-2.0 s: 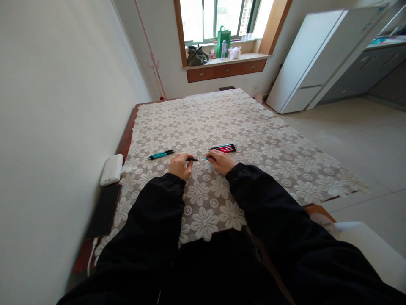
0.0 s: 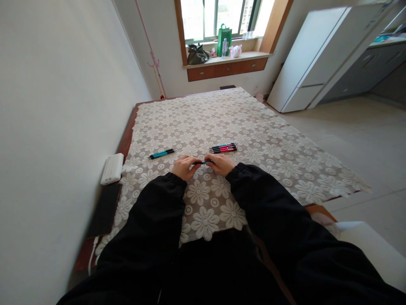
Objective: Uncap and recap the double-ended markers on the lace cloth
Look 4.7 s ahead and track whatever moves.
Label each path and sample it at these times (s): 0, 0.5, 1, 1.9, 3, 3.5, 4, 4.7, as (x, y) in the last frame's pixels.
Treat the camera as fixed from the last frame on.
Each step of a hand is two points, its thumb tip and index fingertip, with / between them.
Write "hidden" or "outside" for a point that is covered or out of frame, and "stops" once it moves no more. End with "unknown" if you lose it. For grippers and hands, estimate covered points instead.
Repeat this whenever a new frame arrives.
teal and black double-ended marker: (207, 163) (207, 162) (205, 164) (203, 162) (203, 161) (202, 158) (203, 157) (197, 155)
black marker cap: (197, 163) (199, 164) (197, 164) (197, 161) (200, 161) (195, 159) (195, 158) (188, 156)
left hand: (200, 165)/(201, 162) (198, 163)/(197, 169) (200, 165)/(201, 162) (200, 163)/(198, 160) (199, 161)/(197, 163) (190, 155)/(190, 164) (190, 155)/(188, 164) (181, 151)/(181, 163)
right hand: (207, 164)/(205, 163) (206, 164)/(204, 162) (205, 166)/(203, 161) (206, 162)/(204, 162) (206, 162)/(204, 162) (207, 159)/(207, 158) (207, 158)/(206, 157) (209, 155)/(209, 155)

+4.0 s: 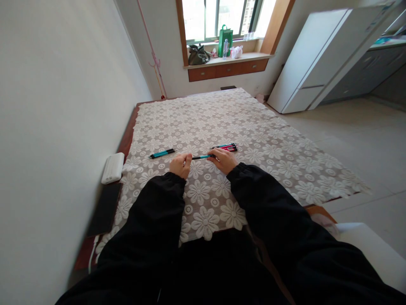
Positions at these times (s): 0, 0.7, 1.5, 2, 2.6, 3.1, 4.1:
teal and black double-ended marker: (203, 157) (197, 155) (196, 157) (195, 157) (194, 159) (195, 159) (215, 154)
black marker cap: (195, 158) (188, 156) (187, 157) (186, 157) (185, 158) (185, 159) (207, 156)
left hand: (190, 155)/(189, 164) (181, 150)/(181, 163) (181, 150)/(182, 165) (180, 150)/(178, 165) (179, 149)/(178, 164) (182, 151)/(177, 165) (186, 154)/(186, 155)
right hand: (207, 158)/(207, 157) (209, 155)/(209, 155) (208, 157)/(211, 160) (206, 158)/(211, 164) (205, 158)/(210, 167) (213, 160)/(206, 166) (218, 156)/(216, 155)

